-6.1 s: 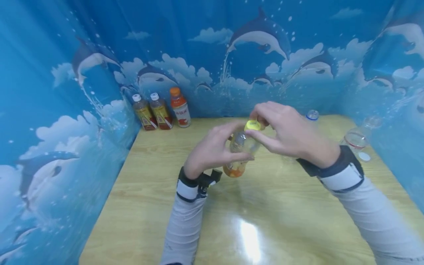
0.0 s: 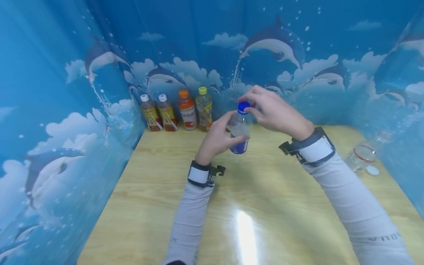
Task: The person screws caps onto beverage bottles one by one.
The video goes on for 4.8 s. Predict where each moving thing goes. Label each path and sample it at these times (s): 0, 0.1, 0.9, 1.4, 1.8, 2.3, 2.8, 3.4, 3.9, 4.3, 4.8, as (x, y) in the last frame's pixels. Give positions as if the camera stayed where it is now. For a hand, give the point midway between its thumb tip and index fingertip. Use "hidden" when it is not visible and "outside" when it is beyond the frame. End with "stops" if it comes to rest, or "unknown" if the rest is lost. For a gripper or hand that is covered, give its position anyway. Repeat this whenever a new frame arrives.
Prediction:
Pepsi bottle with blue label: (239, 134) (239, 134) (244, 137) (247, 139) (252, 141) (254, 143) (250, 148) (251, 148) (258, 131) (252, 145) (251, 136)
blue bottle cap: (244, 107) (244, 107) (251, 110) (256, 113) (260, 114) (265, 114) (262, 114) (267, 125) (268, 111) (270, 125) (274, 114)
left hand: (243, 123) (243, 124) (248, 127) (251, 128) (254, 131) (258, 132) (254, 132) (256, 138) (260, 126) (257, 138) (260, 129)
right hand: (242, 107) (242, 108) (247, 113) (253, 113) (256, 116) (260, 116) (255, 117) (265, 126) (270, 113) (269, 127) (273, 116)

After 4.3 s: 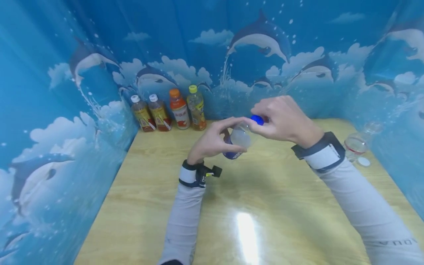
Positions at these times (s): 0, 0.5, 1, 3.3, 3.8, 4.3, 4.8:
Pepsi bottle with blue label: (239, 141) (239, 132) (235, 119) (214, 106) stops
blue bottle cap: (257, 120) (261, 109) (245, 97) (213, 86) stops
clear water bottle: (356, 144) (356, 144) (356, 144) (349, 138) (234, 121) (217, 118) (230, 126)
white bottle cap: (364, 161) (364, 161) (364, 161) (362, 161) (333, 145) (295, 124) (243, 95)
left hand: (245, 134) (248, 124) (238, 112) (354, 139) (240, 119) (221, 115) (235, 122)
right hand: (256, 122) (260, 111) (270, 107) (366, 159) unknown

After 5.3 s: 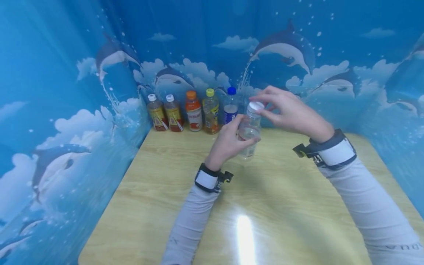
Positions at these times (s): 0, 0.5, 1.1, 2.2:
clear water bottle: (249, 132) (252, 135) (251, 135) (252, 122)
left hand: (254, 129) (256, 130) (257, 129) (254, 118)
right hand: (253, 107) (251, 108) (257, 109) (290, 137)

